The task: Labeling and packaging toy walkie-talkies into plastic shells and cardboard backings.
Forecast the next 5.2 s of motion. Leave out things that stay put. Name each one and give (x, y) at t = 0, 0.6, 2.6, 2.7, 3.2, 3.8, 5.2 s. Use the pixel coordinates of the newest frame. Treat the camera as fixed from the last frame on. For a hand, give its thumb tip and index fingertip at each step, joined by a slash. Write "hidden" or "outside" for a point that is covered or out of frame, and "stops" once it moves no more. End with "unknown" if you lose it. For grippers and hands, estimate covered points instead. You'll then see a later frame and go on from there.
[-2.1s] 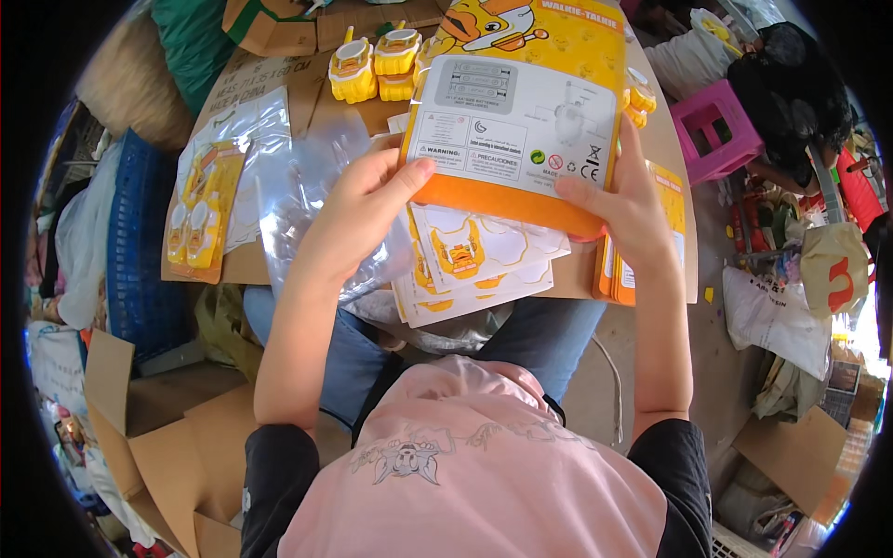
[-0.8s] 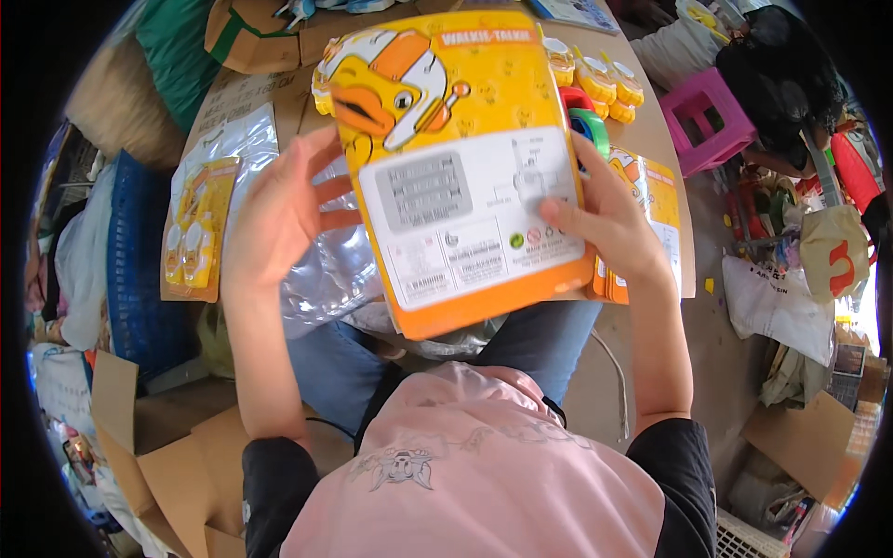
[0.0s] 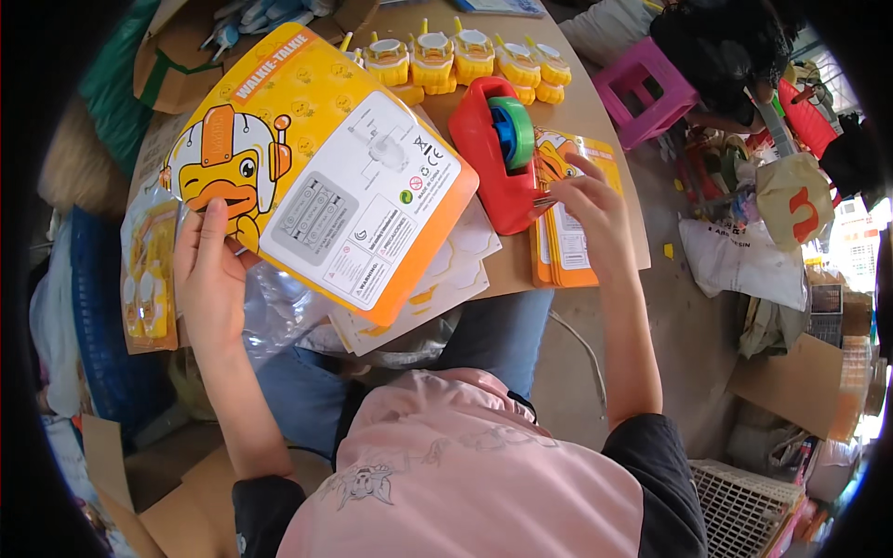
yellow carded walkie-talkie package: (324, 174) (326, 162) (334, 203) (343, 201) (324, 183) (356, 198) (136, 274)
left hand: (209, 202)/(224, 187) (261, 194)/(275, 186) (293, 246)/(278, 203) (297, 244)/(279, 201) (288, 265)/(263, 217) (321, 308)/(288, 253) (176, 266)/(142, 257)
right hand: (554, 193)/(551, 194) (522, 214)/(518, 200) (561, 187)/(560, 180) (537, 196)/(538, 189) (565, 218)/(561, 212) (486, 177)/(481, 135) (425, 243)/(415, 218)

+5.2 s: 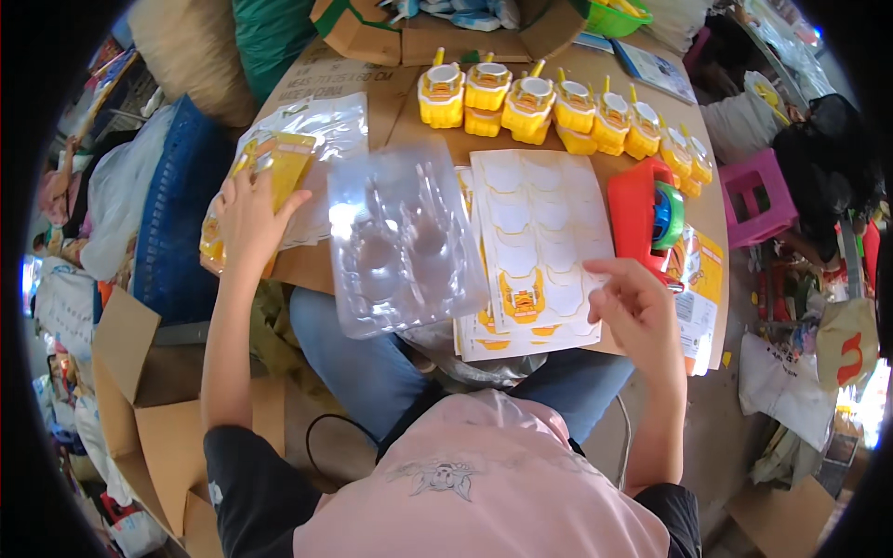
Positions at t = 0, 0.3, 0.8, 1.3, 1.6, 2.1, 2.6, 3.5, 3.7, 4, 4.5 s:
clear plastic blister shell: (405, 240) (406, 240) (398, 242) (329, 183) (312, 187) (264, 182) (246, 172) (428, 211) (490, 222) (504, 189) (597, 299)
yellow toy walkie-talkie: (441, 86) (441, 86) (441, 67) (357, 227) (316, 219) (288, 237) (267, 237) (393, 243) (428, 252) (397, 226) (509, 298)
yellow toy walkie-talkie: (442, 114) (442, 114) (442, 114) (442, 114) (442, 114) (444, 106) (370, 103) (480, 189) (525, 239) (497, 192) (582, 328)
yellow duck backing card: (698, 300) (698, 300) (698, 300) (698, 300) (698, 300) (698, 300) (698, 300) (698, 300) (698, 300) (698, 300) (785, 280)
left hand: (306, 201)/(270, 175) (344, 245)/(318, 253) (347, 248)/(324, 266) (287, 226)/(291, 208) (277, 230)/(282, 226) (244, 237)/(255, 213) (234, 236)/(220, 213) (365, 223)/(355, 174) (405, 224)/(391, 170) (358, 201)/(377, 178) (512, 285)/(516, 237)
right hand: (591, 293)/(588, 268) (482, 143)/(474, 106) (447, 86)/(439, 69) (386, 218)/(395, 196) (353, 215)/(347, 191) (437, 106)/(422, 105) (389, 111)/(369, 85) (510, 265)/(450, 239) (616, 295)/(560, 235) (724, 284)/(728, 271) (776, 333)/(779, 332)

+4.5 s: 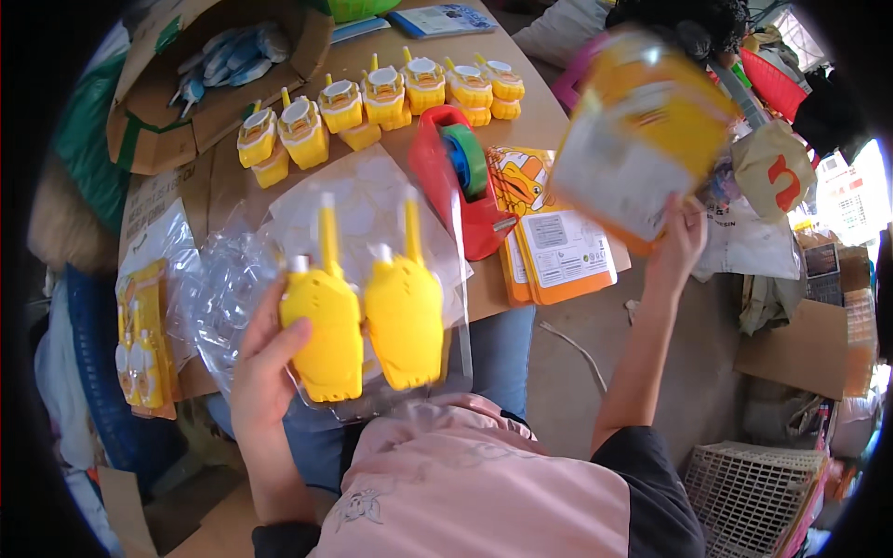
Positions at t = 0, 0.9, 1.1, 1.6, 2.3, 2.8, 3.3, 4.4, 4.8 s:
clear plastic blister shell: (366, 300) (375, 355) (384, 358) hidden hidden hidden hidden hidden hidden
yellow toy walkie-talkie: (322, 332) (332, 351) (343, 356) hidden hidden hidden hidden hidden hidden
yellow toy walkie-talkie: (405, 321) (410, 359) (422, 372) hidden hidden hidden hidden hidden hidden
yellow duck backing card: (642, 139) (391, 162) (406, 179) (307, 278) (351, 259) (283, 214) (292, 201) (278, 192) (258, 195)
left hand: (302, 325)/(302, 274) (315, 349)/(319, 282) (322, 348)/(328, 282) (275, 269)/(298, 251) (248, 278)/(268, 256) (204, 268)/(221, 240) (245, 257)/(261, 238) (263, 266)/(289, 257) (247, 286)/(269, 282)
right hand: (662, 197)/(666, 194) (524, 160)/(518, 125) (586, 59)/(578, 41) (469, 147)/(470, 97) (481, 217)/(470, 152) (506, 213)/(506, 214) (493, 240)/(492, 231) (305, 288)/(314, 278) (295, 293)/(337, 286)

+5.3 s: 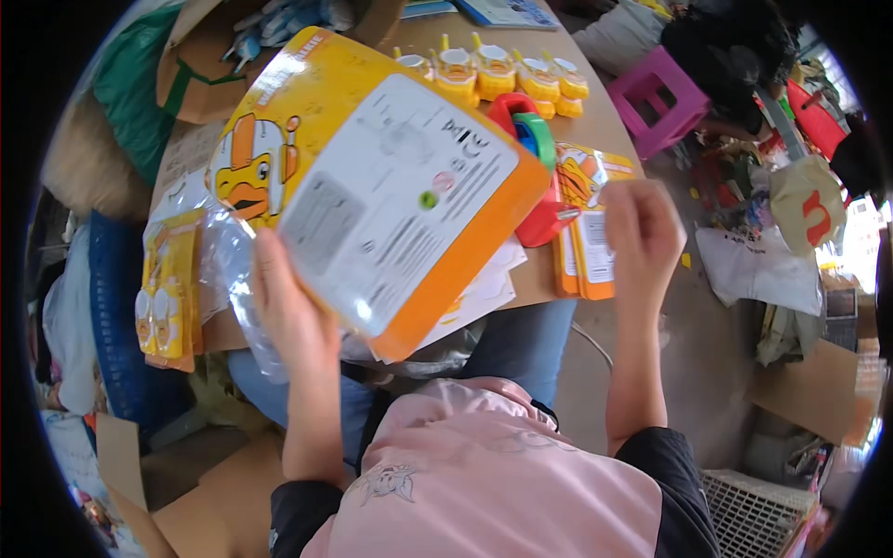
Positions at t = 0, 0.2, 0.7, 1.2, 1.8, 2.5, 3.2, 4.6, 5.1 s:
yellow duck backing card: (377, 193) (380, 188) (354, 189) (355, 174) (348, 182) (374, 206) (171, 280) stops
clear plastic blister shell: (237, 286) (237, 286) (237, 286) (237, 286) (237, 286) (237, 286) (237, 286) (177, 210) (217, 234)
yellow toy walkie-talkie: (376, 81) (376, 81) (376, 81) (376, 81) (376, 81) (376, 81) (376, 81) (294, 188) (289, 272)
yellow toy walkie-talkie: (267, 138) (267, 138) (267, 138) (267, 138) (267, 138) (267, 138) (267, 138) (267, 138) (333, 111)
left hand: (257, 235)/(285, 217) (253, 223)/(284, 213) (241, 237)/(257, 221) (259, 262)/(260, 231) (288, 337)/(265, 283) (281, 283)/(291, 265) (130, 303)/(126, 296) (197, 244)/(202, 223) (224, 263)/(205, 242)
right hand: (601, 195)/(598, 199) (586, 201)/(585, 197) (572, 225)/(567, 229) (563, 188)/(550, 185) (502, 165)/(504, 169) (506, 180)/(516, 190) (446, 227)/(440, 171) (257, 236)/(256, 165) (337, 125)/(312, 124)

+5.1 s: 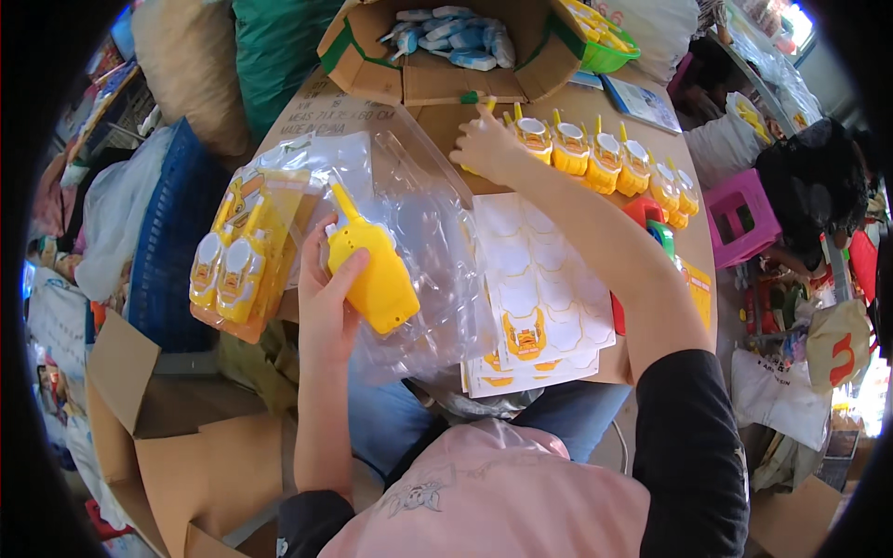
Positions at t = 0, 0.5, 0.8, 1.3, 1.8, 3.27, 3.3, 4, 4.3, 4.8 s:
clear plastic blister shell: (391, 230) (479, 245) (545, 271) (582, 305) (572, 371) hidden hidden hidden hidden hidden
yellow toy walkie-talkie: (373, 275) (446, 277) (461, 299) (461, 313) (476, 363) hidden hidden hidden hidden hidden
yellow toy walkie-talkie: (481, 146) (516, 237) (546, 273) (552, 310) (562, 403) hidden hidden hidden hidden hidden
yellow duck backing card: (695, 293) (695, 293) (695, 293) (679, 329) (707, 214) (557, 263) (557, 264) (516, 279) (510, 247) (507, 223)
left hand: (359, 254)/(334, 221) (442, 255)/(412, 217) (462, 269)/(445, 227) (473, 287)/(448, 229) (489, 361)/(499, 281) (525, 257)/(517, 234) (527, 261)/(519, 234) (439, 239)/(453, 226) (447, 224)/(457, 208) (463, 228)/(469, 211)
right hand: (479, 161)/(456, 149) (510, 290)/(545, 259) (702, 295)/(747, 282) (689, 340)/(714, 340) (757, 259)/(756, 245) (627, 282)/(621, 248) (619, 287)/(617, 248) (693, 288)/(684, 267) (659, 310)/(658, 309) (668, 331)/(667, 330)

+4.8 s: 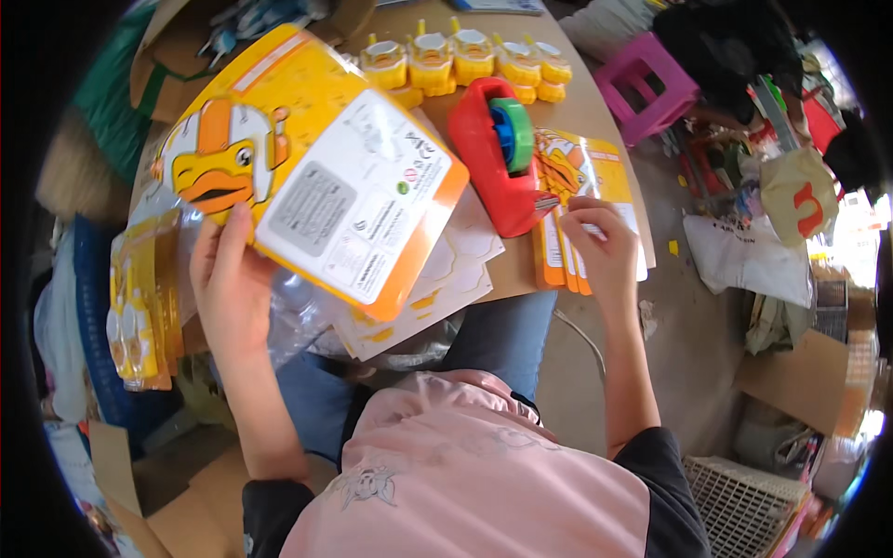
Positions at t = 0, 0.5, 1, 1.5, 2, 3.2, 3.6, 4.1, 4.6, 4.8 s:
yellow duck backing card: (314, 170) (334, 156) (326, 140) (364, 195) (353, 202) (321, 174) (308, 167) (314, 173) (261, 210) (207, 184)
left hand: (240, 204)/(249, 182) (304, 217)/(317, 203) (301, 215)/(313, 197) (251, 221)/(265, 202) (279, 241)/(270, 201) (252, 268)/(229, 222) (259, 283)/(230, 236) (248, 285)/(219, 233) (190, 285)/(182, 242) (125, 295)/(123, 258)
right hand: (567, 220)/(568, 219) (347, 253)/(354, 244) (327, 245)/(355, 242) (541, 189)/(558, 218) (551, 196)/(552, 196) (459, 155)/(457, 156) (459, 154)/(461, 153) (454, 152)/(471, 150) (510, 154)/(401, 118) (240, 306)/(247, 175)

